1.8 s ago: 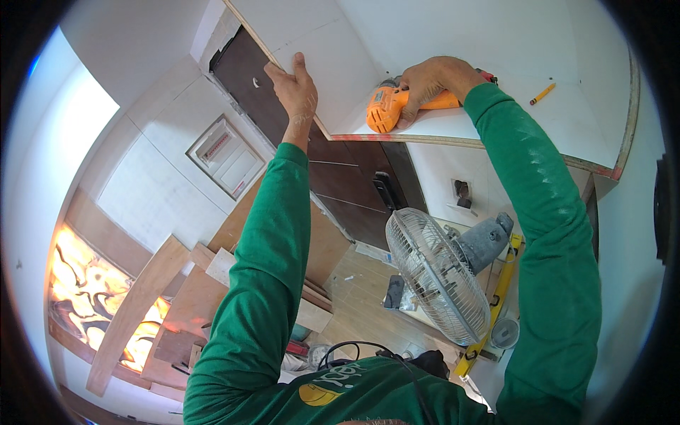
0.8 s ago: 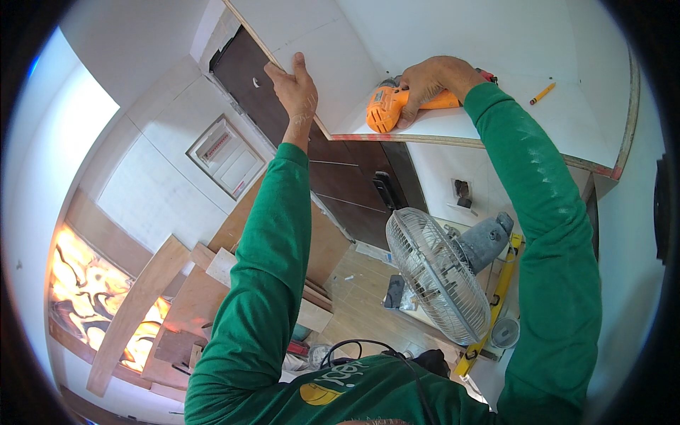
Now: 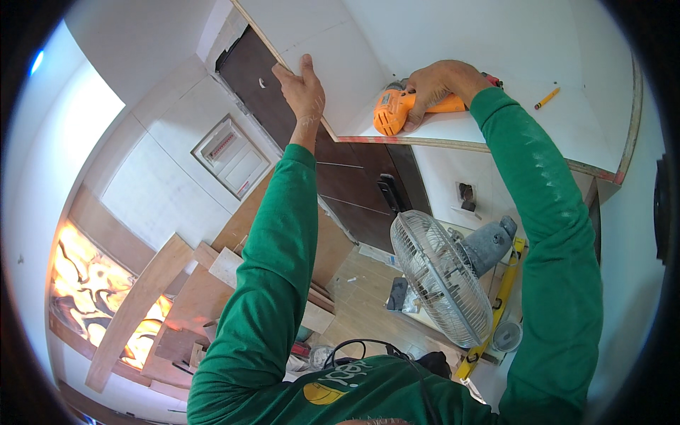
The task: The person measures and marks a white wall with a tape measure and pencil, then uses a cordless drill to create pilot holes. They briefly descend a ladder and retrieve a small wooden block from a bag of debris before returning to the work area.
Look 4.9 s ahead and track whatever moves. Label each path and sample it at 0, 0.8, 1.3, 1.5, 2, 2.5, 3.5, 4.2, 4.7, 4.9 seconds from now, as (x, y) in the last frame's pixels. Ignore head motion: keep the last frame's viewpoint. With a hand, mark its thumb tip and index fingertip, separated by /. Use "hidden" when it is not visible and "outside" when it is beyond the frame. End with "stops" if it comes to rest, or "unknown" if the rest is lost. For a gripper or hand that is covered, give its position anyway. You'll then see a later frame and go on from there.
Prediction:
right hand: (419, 137)/(419, 103) (419, 138)/(417, 98) (419, 138)/(416, 99) (419, 138)/(417, 98) (420, 137)/(419, 100) (424, 124)/(420, 107) (422, 132)/(422, 104) stops

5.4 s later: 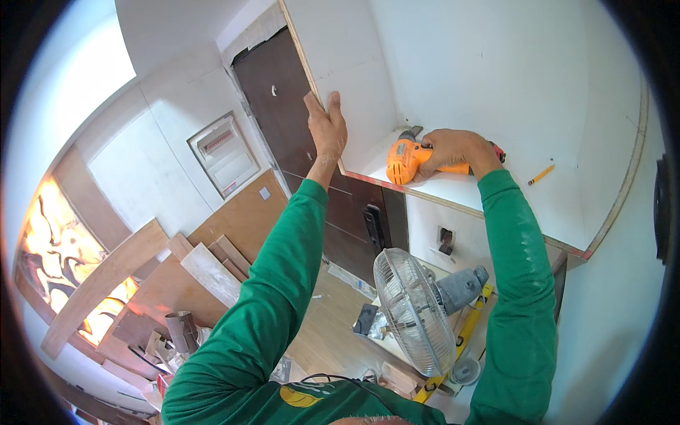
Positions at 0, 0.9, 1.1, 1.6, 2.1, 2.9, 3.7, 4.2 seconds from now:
left hand: (335, 94)/(324, 97) (337, 94)/(324, 96) (336, 94)/(323, 96) (303, 6)/outside outside outside outside (341, 97)/(332, 93)
right hand: (425, 185)/(429, 157) (425, 184)/(429, 159) (424, 185)/(429, 155) (425, 185)/(429, 152) (423, 185)/(429, 156) (421, 183)/(428, 159) (424, 186)/(429, 156) (430, 181)/(434, 142)

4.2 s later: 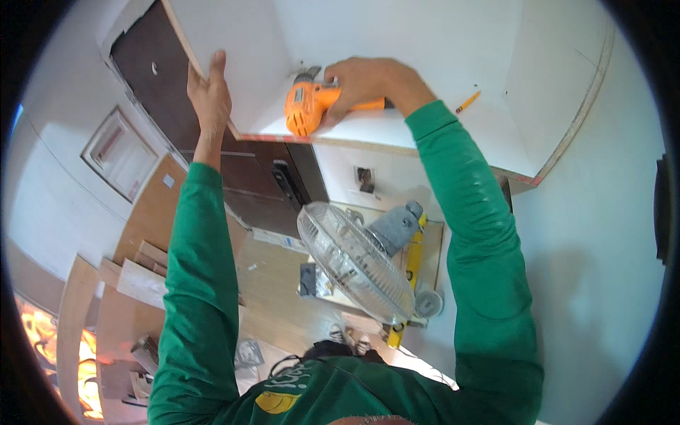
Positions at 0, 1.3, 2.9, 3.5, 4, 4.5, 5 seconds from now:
yellow pencil: (467, 102) (489, 99) hidden hidden (268, 388) outside outside
left hand: (222, 50)/(213, 48) (263, 299)/(261, 290) (312, 421)/(306, 414) (285, 420)/(287, 414) outside outside unknown
right hand: (339, 122)/(337, 79) (497, 92)/(502, 95) unknown

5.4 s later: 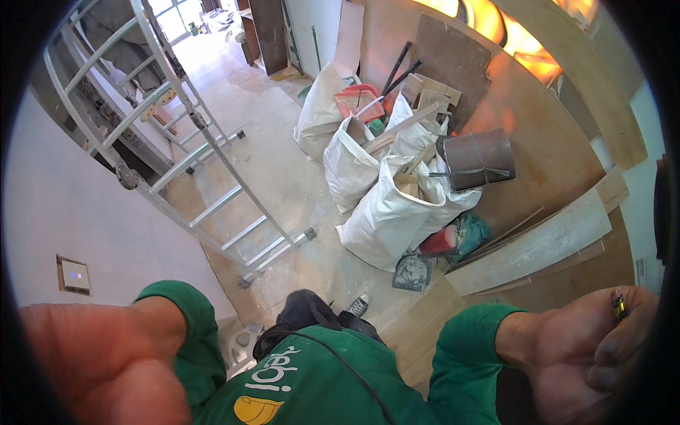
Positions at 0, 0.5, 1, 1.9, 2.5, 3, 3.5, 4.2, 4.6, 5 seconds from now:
yellow pencil: (575, 353) (540, 161) (439, 192) (397, 148) (375, 172) (373, 173) (386, 163) (424, 171) (429, 165) (427, 171)
long thin wooden slat: (404, 125) (404, 125) (404, 125) (407, 133) (389, 151) (393, 150) (409, 126) stops

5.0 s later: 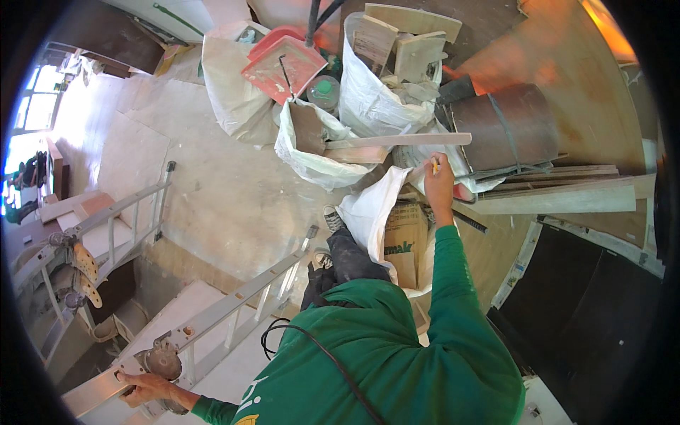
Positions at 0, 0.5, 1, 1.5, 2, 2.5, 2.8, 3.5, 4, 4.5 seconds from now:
yellow pencil: (435, 165) (429, 176) (447, 152) (469, 121) (495, 81) (264, 89) (92, 172) (91, 185) (85, 220) hidden
thick plywood strip: (357, 155) (357, 155) (354, 152) (353, 142) (395, 125) (178, 148) (82, 210) (100, 220) (90, 218) (54, 129)
white sack with cardboard scraps: (391, 228) (390, 236) (374, 210) (374, 210) (374, 210) (374, 210) (374, 210) hidden hidden hidden
left hand: (116, 371)/(118, 382) (114, 370)/(120, 379) (118, 376)/(120, 384) (118, 376)/(119, 385) (118, 372)/(116, 384) (139, 274)/(111, 267) (156, 205)/(148, 169) (137, 232)/(134, 228) (118, 213)/(114, 207) (95, 178)/(96, 181)
right hand: (427, 162)/(433, 155) (424, 173)/(431, 163) (381, 155)/(386, 142) (374, 143)/(380, 132) (478, 70)/(484, 77) outside/(469, 10) (100, 201)/(92, 164) (93, 200)/(91, 188) (89, 225)/(86, 227) (63, 129)/(65, 123)

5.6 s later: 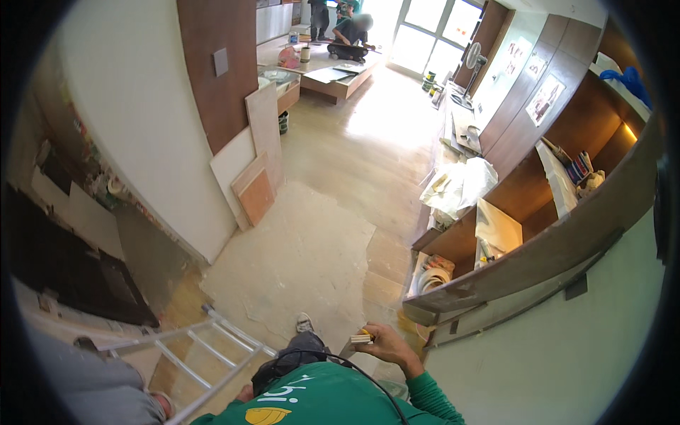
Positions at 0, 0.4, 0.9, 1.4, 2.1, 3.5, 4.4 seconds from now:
yellow pencil: (367, 333) (370, 267) (373, 209) (395, 181) hidden hidden hidden
thick plywood strip: (356, 343) (356, 260) (374, 221) (396, 187) (377, 161) (382, 78) (337, 40)
left hand: (261, 387)/(259, 377) (251, 325)/(249, 324) (276, 326)/(271, 324) (300, 313)/(296, 315) (336, 311)/(334, 313) (397, 22)/(397, 18) (340, 45)/(335, 42)
right hand: (353, 350)/(358, 340) (359, 283)/(362, 271) (372, 219)/(371, 214) (394, 190)/(393, 186) (383, 160)/(381, 158) (385, 75)/(387, 76) (338, 38)/(336, 37)

